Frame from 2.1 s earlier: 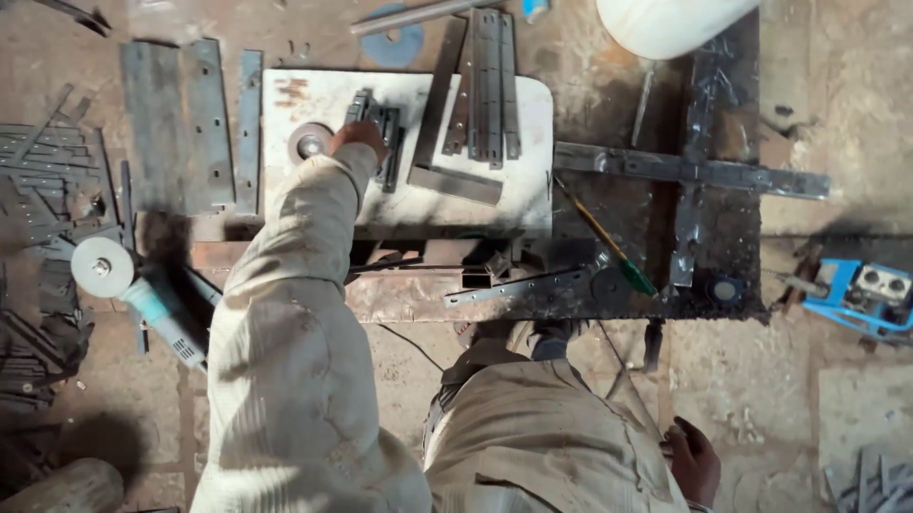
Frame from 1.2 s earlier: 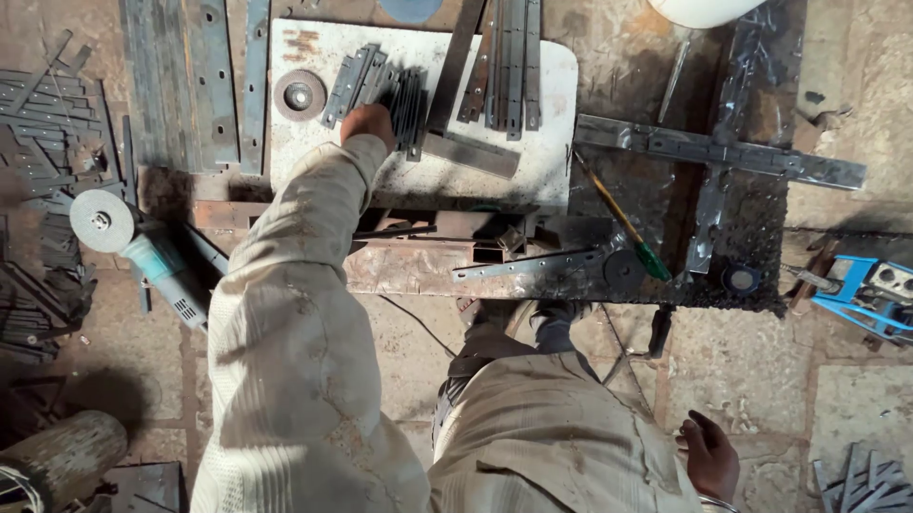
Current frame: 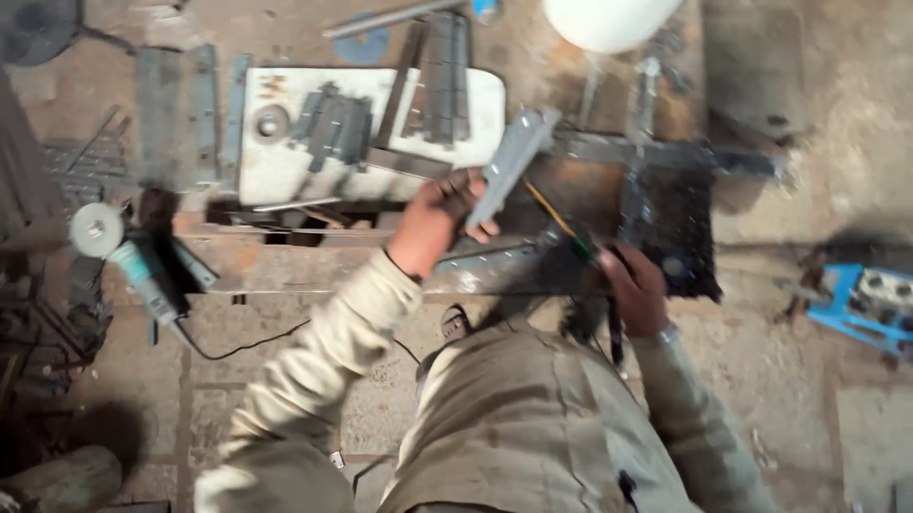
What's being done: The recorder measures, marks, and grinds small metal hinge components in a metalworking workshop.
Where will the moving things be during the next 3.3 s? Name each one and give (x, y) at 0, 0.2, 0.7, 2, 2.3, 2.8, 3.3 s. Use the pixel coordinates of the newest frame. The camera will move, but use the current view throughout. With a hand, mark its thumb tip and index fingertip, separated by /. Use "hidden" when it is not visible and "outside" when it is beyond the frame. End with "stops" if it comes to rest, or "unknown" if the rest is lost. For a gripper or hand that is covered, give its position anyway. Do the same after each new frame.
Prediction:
short steel hinge strip: (506, 171) (584, 254) (518, 321) (544, 317) (533, 317) (487, 344) (446, 365)
short steel hinge strip: (531, 148) (660, 269) (576, 308) (505, 371) stops
blue and white tape measure: (679, 268) (679, 268) (679, 268) (645, 248) (619, 240) (604, 237) hidden
left hand: (478, 188)/(491, 186) (570, 271)/(577, 271) (528, 332)/(531, 331) (516, 303)/(558, 288) (507, 304)/(544, 282) (485, 334)/(488, 319) (451, 350)/(458, 353)
right hand: (607, 258)/(597, 250) (613, 246)/(593, 247) (550, 281)/(558, 279) (666, 262)/(631, 253) (612, 255)/(615, 236) (590, 256)/(609, 224) (603, 260)/(612, 238)

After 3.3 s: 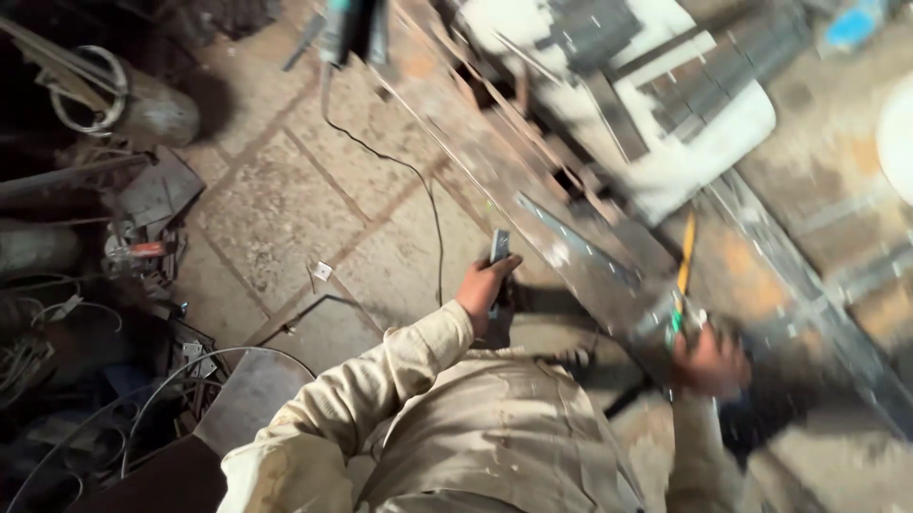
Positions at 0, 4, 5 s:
teal angle grinder: (340, 21) (340, 21) (460, 15)
short steel hinge strip: (498, 264) hidden (406, 78)
left hand: (515, 258)/(514, 265) outside (422, 83)/(430, 93)

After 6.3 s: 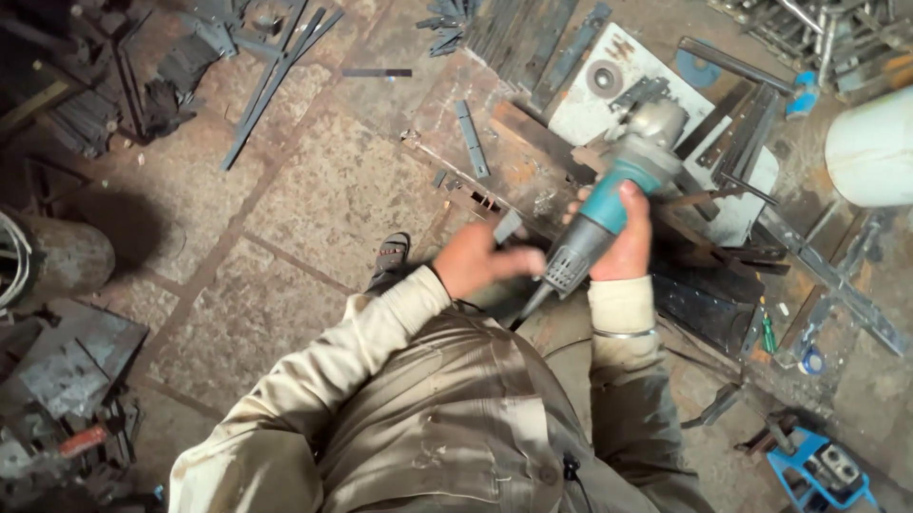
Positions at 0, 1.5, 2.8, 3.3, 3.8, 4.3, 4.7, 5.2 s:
teal angle grinder: (616, 197) (538, 172) (534, 171) (540, 161) (522, 166) (503, 168) stops
short steel hinge strip: (505, 229) (448, 157) (462, 158) (447, 163) (452, 172) (456, 184) stops
left hand: (532, 264)/(513, 238) (441, 166)/(448, 185) (448, 168)/(445, 189) (449, 176)/(446, 189) (452, 179)/(454, 168) (456, 189)/(459, 174) (453, 197)/(457, 183) (455, 194)/(458, 183)
right hand: (629, 191)/(597, 187) (537, 224)/(548, 187) (536, 224)/(549, 187) (550, 215)/(555, 175) (544, 221)/(543, 177) (531, 230)/(528, 185) (537, 229)/(535, 191) (533, 232)/(533, 194)

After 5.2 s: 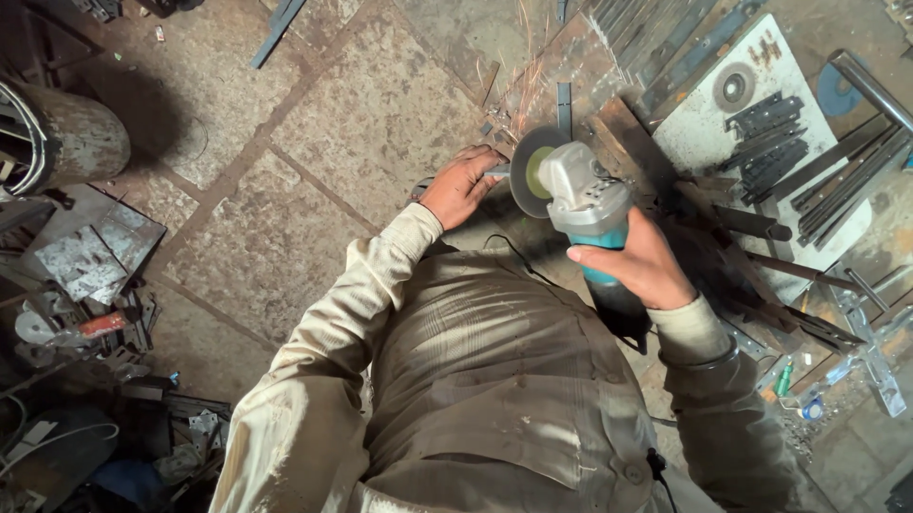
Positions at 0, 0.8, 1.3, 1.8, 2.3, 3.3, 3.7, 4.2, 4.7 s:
teal angle grinder: (592, 221) (605, 223) (613, 222) (611, 220) (601, 213) (622, 216) (630, 214) stops
short steel hinge strip: (496, 172) (505, 147) (504, 145) (505, 147) (503, 143) (486, 160) (475, 131) (490, 146) (496, 155)
left hand: (496, 180)/(503, 168) (482, 149)/(493, 119) (489, 157)/(480, 156) (504, 159)/(493, 152) (495, 159)/(482, 159) (477, 128)/(503, 189) (468, 103)/(506, 123) (480, 142)/(500, 111) (493, 165)/(489, 125)
right hand: (578, 253)/(586, 206) (585, 250)/(598, 199) (583, 249)/(618, 200) (579, 248)/(612, 204) (574, 244)/(609, 197) (592, 243)/(615, 194) (599, 239)/(623, 192) stops

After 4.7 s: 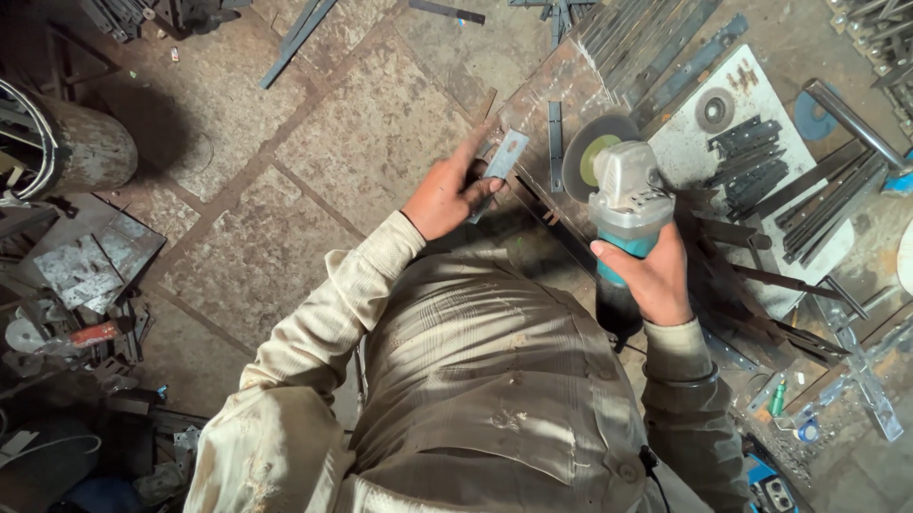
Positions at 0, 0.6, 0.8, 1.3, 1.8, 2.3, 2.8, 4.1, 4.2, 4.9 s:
teal angle grinder: (628, 221) (605, 218) (615, 221) (629, 219) (606, 214) (619, 220) (606, 229) (649, 428) (650, 469) outside
short steel hinge strip: (498, 171) (505, 189) (501, 183) (493, 172) (521, 184) (513, 169) (518, 186) (526, 209) (534, 230) (569, 228)
left hand: (495, 180)/(491, 142) (504, 200)/(508, 193) (499, 188)/(510, 179) (484, 144)/(528, 157) (520, 191)/(517, 202) (507, 174)/(506, 185) (512, 193)/(522, 179) (526, 213)/(523, 214) (536, 224)/(534, 225) (581, 256)/(597, 247)
right hand: (599, 246)/(624, 202) (577, 246)/(612, 197) (584, 247)/(614, 204) (596, 242)/(624, 200) (579, 239)/(612, 193) (593, 246)/(616, 199) (594, 258)/(596, 207) (654, 436)/(656, 415) (664, 476)/(658, 447) outside

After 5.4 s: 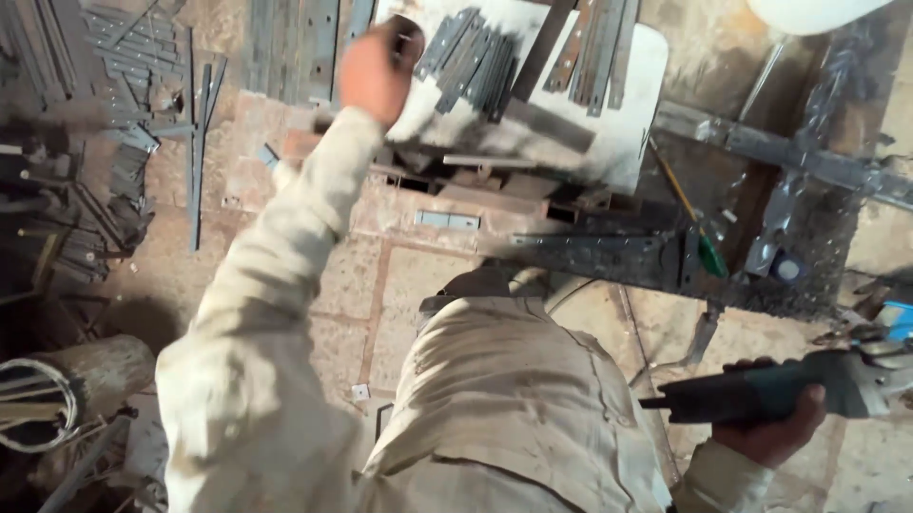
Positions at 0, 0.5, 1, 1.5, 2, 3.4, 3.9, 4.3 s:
teal angle grinder: (792, 388) (797, 389) (794, 352) (779, 352) (804, 418) (688, 374) (670, 370) (693, 376)
short steel hinge strip: hidden hidden (448, 43) (635, 182) (687, 367) (578, 360) (574, 363) (563, 350)
left hand: (418, 47)/(408, 46) (468, 75)/(463, 72) (459, 76)/(455, 72) (635, 202)/(651, 139) (672, 392)/(680, 343) (572, 366)/(590, 363) (572, 371)/(585, 367) (556, 349)/(563, 365)
right hand: (820, 399)/(788, 371) (818, 400)/(788, 378) (810, 353)/(797, 337) (795, 355)/(791, 328) (803, 428)/(797, 396) (667, 406)/(681, 350) (653, 405)/(670, 348) (677, 408)/(682, 348)

